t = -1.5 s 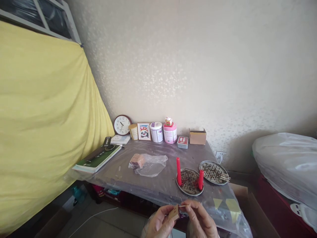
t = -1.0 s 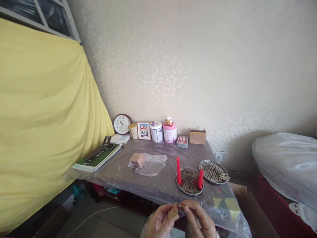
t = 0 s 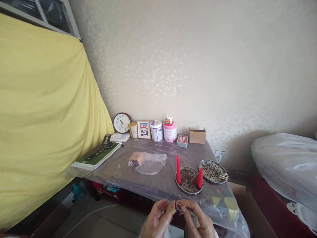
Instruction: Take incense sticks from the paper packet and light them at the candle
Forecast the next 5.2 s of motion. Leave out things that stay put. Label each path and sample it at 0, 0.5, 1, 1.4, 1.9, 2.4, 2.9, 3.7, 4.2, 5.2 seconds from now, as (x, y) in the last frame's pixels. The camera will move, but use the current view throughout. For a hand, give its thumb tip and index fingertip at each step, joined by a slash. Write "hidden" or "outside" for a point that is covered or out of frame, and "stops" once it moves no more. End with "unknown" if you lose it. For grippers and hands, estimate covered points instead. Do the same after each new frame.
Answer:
small brown matchbox: (171, 208) (172, 207) (172, 208) (172, 208) (172, 208) (172, 207) (170, 199) (169, 198) (171, 197) (166, 200)
wooden matchstick: (180, 205) (180, 205) (180, 205) (180, 205) (180, 205) (180, 203) (180, 196) (183, 190) (185, 188) (189, 184)
left hand: (167, 212)/(167, 202) (167, 211)/(167, 202) (167, 210)/(168, 203) (166, 210)/(168, 204) (167, 210)/(168, 204) (166, 209)/(168, 203) (166, 201)/(168, 196) (165, 198)/(165, 193) (166, 198)/(166, 192) (161, 202)/(160, 196)
right hand: (182, 219)/(180, 206) (183, 214)/(181, 207) (183, 212)/(181, 208) (183, 213)/(180, 209) (182, 213)/(180, 208) (184, 209)/(181, 205) (185, 200)/(180, 198) (187, 194)/(185, 193) unknown

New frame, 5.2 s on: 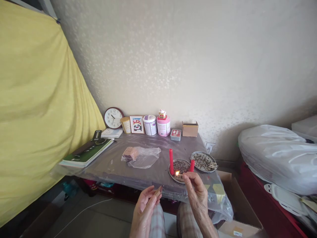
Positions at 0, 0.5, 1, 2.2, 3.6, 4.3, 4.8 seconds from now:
small brown matchbox: (159, 191) (158, 193) (156, 193) (159, 195) (172, 202) (169, 209) (170, 218)
wooden matchstick: (181, 175) (181, 173) (179, 170) (216, 166) hidden hidden hidden
right hand: (184, 176)/(184, 179) (185, 174)/(185, 176) (183, 171)/(183, 173) (220, 164)/(219, 168) (175, 217)/(172, 198) (174, 221)/(170, 197) (174, 228)/(172, 195)

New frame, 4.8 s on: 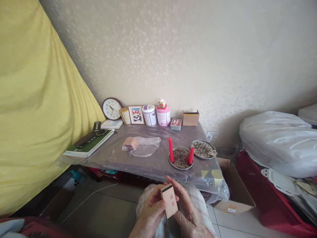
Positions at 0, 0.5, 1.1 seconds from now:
small brown matchbox: (169, 201) (183, 213) (237, 184)
left hand: (165, 200)/(169, 188) (178, 203)/(181, 198) (179, 209)/(179, 207)
right hand: (173, 210)/(171, 181) (185, 230)/(184, 200) (243, 187)/(244, 179)

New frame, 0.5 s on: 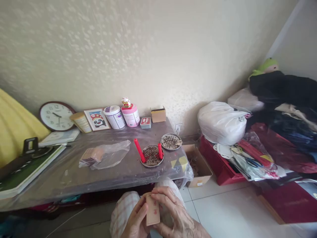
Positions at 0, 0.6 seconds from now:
small brown matchbox: (153, 210) (197, 162)
left hand: (147, 203)/(151, 195) (150, 207)/(152, 204)
right hand: (155, 225)/(151, 197) (200, 164)/(201, 156)

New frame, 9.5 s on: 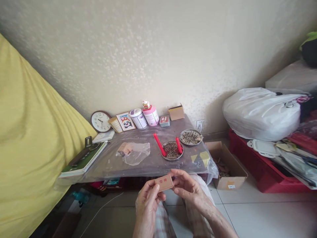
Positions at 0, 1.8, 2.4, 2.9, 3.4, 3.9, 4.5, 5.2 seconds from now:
right hand: (175, 189)/(171, 173) (177, 186)/(175, 189) (178, 189)/(174, 189) (186, 187)/(184, 190) (227, 151)/(225, 152) (171, 187)/(166, 177) (166, 187)/(163, 172) (163, 181)/(162, 169)

